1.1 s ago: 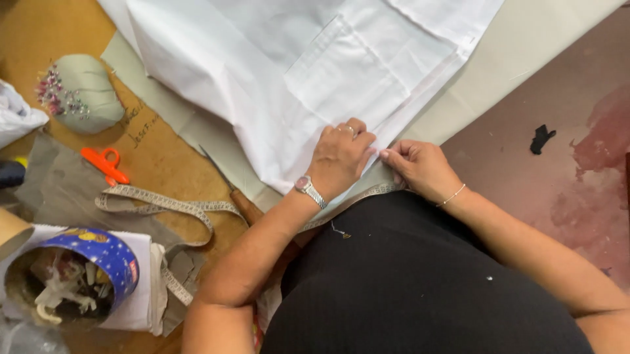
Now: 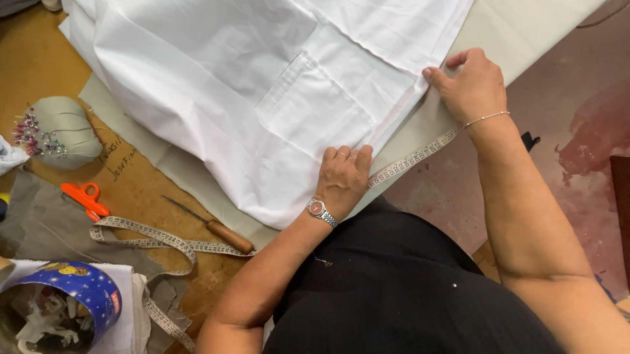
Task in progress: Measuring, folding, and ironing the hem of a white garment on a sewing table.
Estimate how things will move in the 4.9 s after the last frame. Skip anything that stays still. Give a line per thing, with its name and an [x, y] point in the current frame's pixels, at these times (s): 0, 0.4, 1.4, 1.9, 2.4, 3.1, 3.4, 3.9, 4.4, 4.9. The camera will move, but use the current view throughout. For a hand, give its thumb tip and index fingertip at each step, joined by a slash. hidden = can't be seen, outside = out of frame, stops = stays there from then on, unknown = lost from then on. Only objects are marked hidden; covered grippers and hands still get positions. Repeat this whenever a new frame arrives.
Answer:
white garment: [271, 88] [271, 88] [265, 89] [267, 86] [270, 83] [269, 81] [267, 80] stops
measuring tape: [389, 172] [389, 172] [389, 172] [358, 186] [392, 199] [379, 182] [374, 184] stops
left hand: [369, 153]/[366, 157] [358, 154]/[375, 145] [367, 153]/[374, 151] [440, 215]/[425, 213] [390, 128]/[388, 127] [386, 127]/[389, 125] [386, 127]/[389, 125] [384, 129]/[391, 125] [384, 133]/[397, 123] [382, 130]/[394, 120]
right hand: [426, 74]/[448, 72] [431, 72]/[440, 80] [439, 112]/[440, 128] [469, 151]/[440, 142] [454, 138]/[441, 151] [423, 120]/[412, 115] [418, 122]/[406, 114] [422, 135]/[413, 126] [425, 138]/[415, 130] [440, 125]/[425, 121]

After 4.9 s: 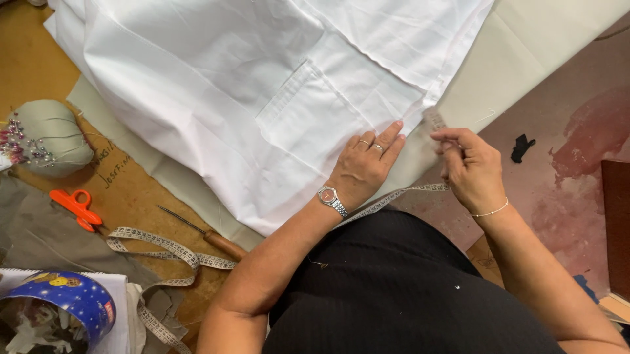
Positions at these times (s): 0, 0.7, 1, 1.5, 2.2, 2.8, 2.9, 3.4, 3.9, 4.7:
white garment: [268, 92] [274, 102] [272, 107] [270, 112] [271, 107] [274, 95] [275, 94] [271, 97] stops
measuring tape: [376, 206] [389, 183] [390, 179] [390, 177] [389, 178] [383, 186] [381, 185] [369, 216] stops
left hand: [387, 146]/[401, 137] [368, 189]/[371, 167] [364, 192]/[374, 177] [352, 187]/[355, 197] [347, 179]/[363, 188] [367, 188]/[416, 129] [367, 189]/[415, 133] [368, 192]/[429, 113] [369, 189]/[424, 113] [368, 190]/[421, 115]
right hand: [447, 143]/[432, 139] [436, 97]/[465, 67] [439, 96]/[466, 65] [437, 96]/[461, 69] [436, 96]/[460, 68] [436, 97]/[462, 65] [436, 97]/[461, 64] [473, 126]/[479, 98] [412, 154]/[407, 150] [403, 156]/[404, 143]

